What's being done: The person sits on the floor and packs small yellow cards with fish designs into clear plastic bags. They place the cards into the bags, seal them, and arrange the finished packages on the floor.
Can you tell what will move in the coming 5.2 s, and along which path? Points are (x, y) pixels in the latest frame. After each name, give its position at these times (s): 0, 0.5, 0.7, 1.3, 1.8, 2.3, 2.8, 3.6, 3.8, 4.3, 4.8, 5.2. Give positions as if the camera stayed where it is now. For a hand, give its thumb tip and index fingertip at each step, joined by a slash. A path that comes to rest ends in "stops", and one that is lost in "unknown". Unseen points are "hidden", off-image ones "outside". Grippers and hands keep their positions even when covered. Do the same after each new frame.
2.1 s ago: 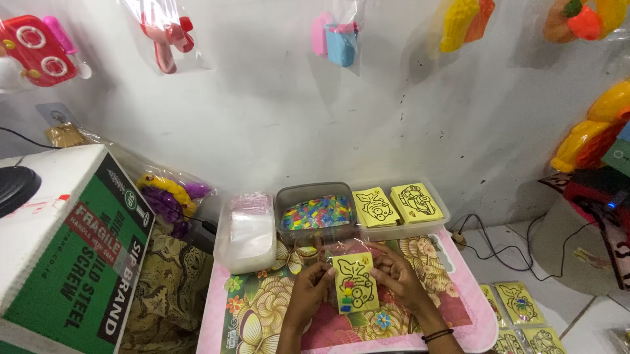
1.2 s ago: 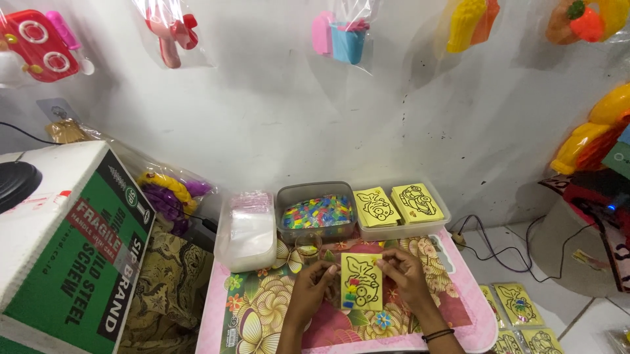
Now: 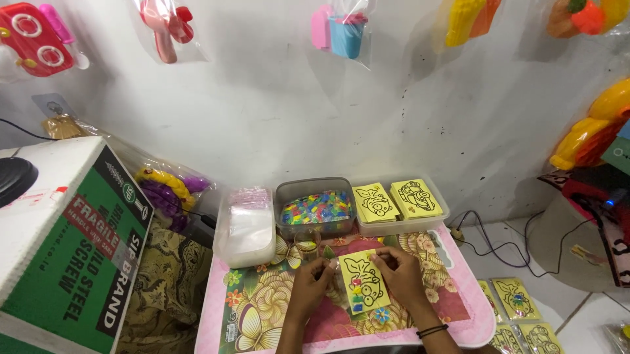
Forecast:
bagged yellow fish card with colorful pieces: (363, 281) (361, 283) (363, 283) (354, 283) (352, 283) (355, 281) (363, 282) (364, 283) (361, 277) (363, 276) (369, 266) (368, 270)
left hand: (334, 267)/(336, 276) (343, 276)/(341, 273) (347, 285)/(347, 272) (351, 277)/(345, 256) (350, 277)/(345, 259) (351, 279)/(347, 260) (350, 280)/(347, 255) (343, 277)/(330, 240) (341, 274)/(327, 239) (337, 273)/(328, 240) (336, 270)/(338, 258) (356, 275)/(334, 232)
right hand: (373, 259)/(372, 257) (369, 263)/(375, 258) (369, 263)/(376, 249) (358, 277)/(352, 251) (353, 274)/(354, 251) (355, 273)/(357, 248) (375, 267)/(377, 238) (376, 266)/(384, 236) (377, 266)/(382, 238) (377, 263)/(383, 236) (384, 257)/(395, 233) (382, 259)/(391, 236)

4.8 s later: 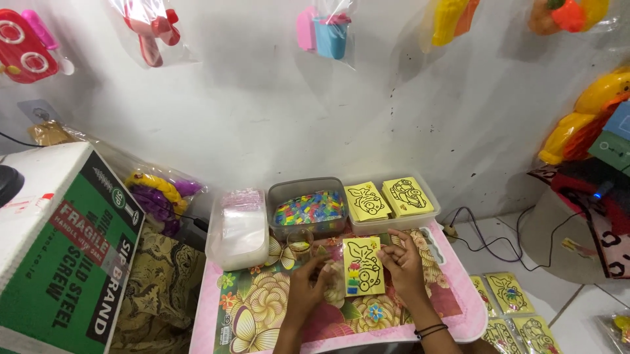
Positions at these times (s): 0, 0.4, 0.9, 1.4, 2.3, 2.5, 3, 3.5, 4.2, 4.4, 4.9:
bagged yellow fish card with colorful pieces: (363, 265) (362, 270) (360, 271) (360, 272) (359, 272) (362, 267) (370, 264) (370, 264) (368, 271) (412, 275) (574, 341)
left hand: (330, 270)/(332, 258) (351, 275)/(328, 232) (361, 277)/(331, 230) (360, 280)/(332, 230) (363, 279)/(330, 229) (360, 286)/(328, 233) (354, 267)/(332, 236) (343, 259)/(330, 233) (345, 264)/(329, 234) (337, 272)/(340, 249) (327, 285)/(327, 274)
right hand: (378, 256)/(388, 232) (376, 258)/(384, 235) (374, 260)/(380, 238) (374, 260)/(380, 237) (374, 261)/(381, 237) (378, 258)/(387, 236) (384, 252)/(393, 234) (386, 252)/(394, 235) (380, 259)/(389, 235) (433, 266)/(436, 250) (594, 336)/(594, 330)

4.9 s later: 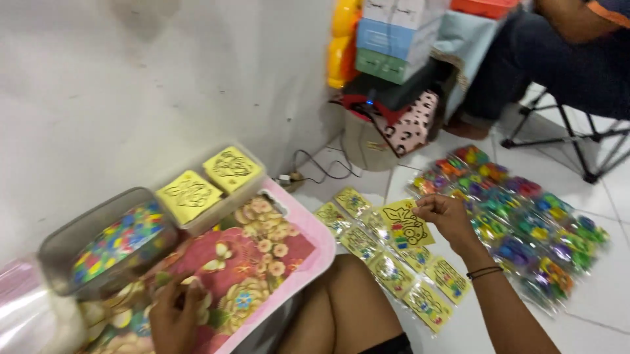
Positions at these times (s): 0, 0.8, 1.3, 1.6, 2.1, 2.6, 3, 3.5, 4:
bagged yellow fish card with colorful pieces: (407, 224) (450, 291) (455, 299) (445, 302) (424, 324) (423, 320) (421, 319) (423, 313) (421, 313)
left hand: (195, 289)/(192, 277) (177, 286)/(180, 280) (180, 287)/(184, 281) (185, 278)/(188, 273) (191, 275)/(194, 270) stops
right hand: (416, 214)/(415, 209) (457, 277)/(457, 276) (465, 282)/(465, 282) (452, 285)/(452, 285) (436, 313)/(440, 305) (415, 331)/(426, 297) (411, 324)/(419, 303) (415, 318)/(421, 291) (416, 327)/(422, 292)

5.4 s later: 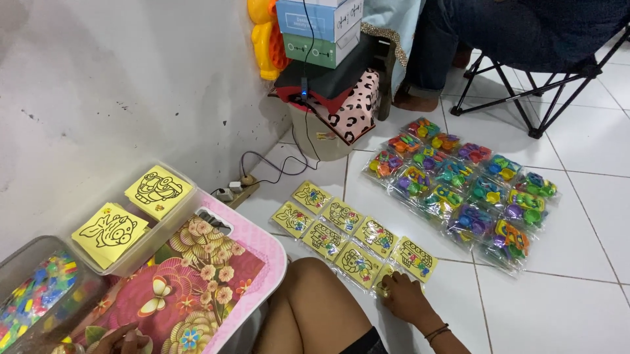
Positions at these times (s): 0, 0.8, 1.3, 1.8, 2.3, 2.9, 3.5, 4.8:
clear plastic bag: hidden hidden hidden hidden hidden hidden outside (122, 323)
left hand: (133, 328)/(137, 322) (143, 327)/(146, 320) (139, 343)/(141, 333) (117, 351)/(124, 339) outside/(120, 345) outside outside outside
right hand: (388, 299)/(385, 285) (407, 265)/(408, 249) (391, 251)/(394, 222) (124, 343)/(117, 332) (111, 341)/(143, 321) (142, 301)/(171, 295) (143, 302)/(170, 294) (151, 269)/(137, 296)

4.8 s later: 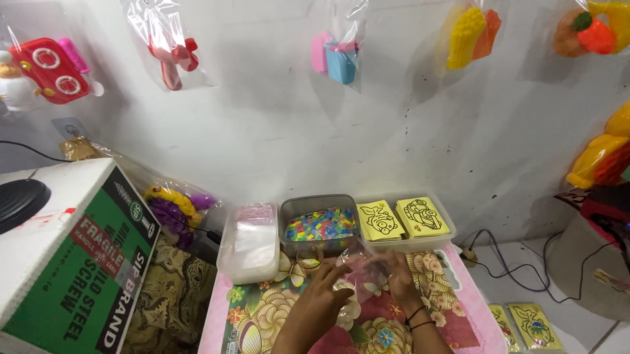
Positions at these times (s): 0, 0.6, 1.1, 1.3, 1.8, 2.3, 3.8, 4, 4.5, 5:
clear plastic bag: (360, 272) (350, 270) (352, 266) (348, 269) (358, 265) (361, 269) (353, 272) (353, 274) (349, 275) (354, 272)
left hand: (348, 299)/(350, 296) (331, 286)/(331, 275) (314, 299)/(318, 297) (322, 288)/(341, 284) (346, 274)/(350, 278) (345, 279)/(347, 286) (333, 274)/(340, 280) (335, 277)/(341, 284) (323, 272)/(338, 288) (336, 276)/(340, 286)
right hand: (390, 255)/(370, 263) (369, 266)/(368, 268) (381, 257)/(376, 257) (379, 258)/(375, 258) (380, 257)/(377, 257) (386, 254)/(386, 255) (381, 264)/(369, 267) (381, 263)/(369, 263) (382, 272)/(373, 252) (385, 267)/(377, 285)

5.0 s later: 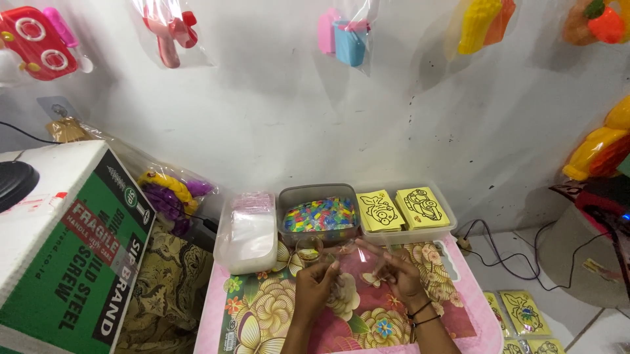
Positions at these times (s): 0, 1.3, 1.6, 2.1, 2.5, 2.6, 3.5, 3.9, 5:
yellow fish card: (380, 211) (380, 211) (377, 208) (397, 200) (411, 238) (411, 239) (399, 251) (386, 255) (360, 264)
left hand: (338, 265)/(341, 275) (336, 264)/(342, 276) (335, 265)/(342, 276) (335, 263)/(340, 277) (335, 263)/(341, 274) (335, 263)/(341, 275) (337, 264)/(342, 273) (343, 267)/(349, 269) (349, 277)/(346, 261)
right hand: (387, 257)/(379, 275) (401, 217)/(404, 218) (382, 217)/(396, 210) (410, 213)/(420, 199) (420, 252)/(436, 237) (421, 253)/(437, 241) (415, 262)/(427, 245) (404, 258)/(411, 248) (390, 263)/(387, 263)

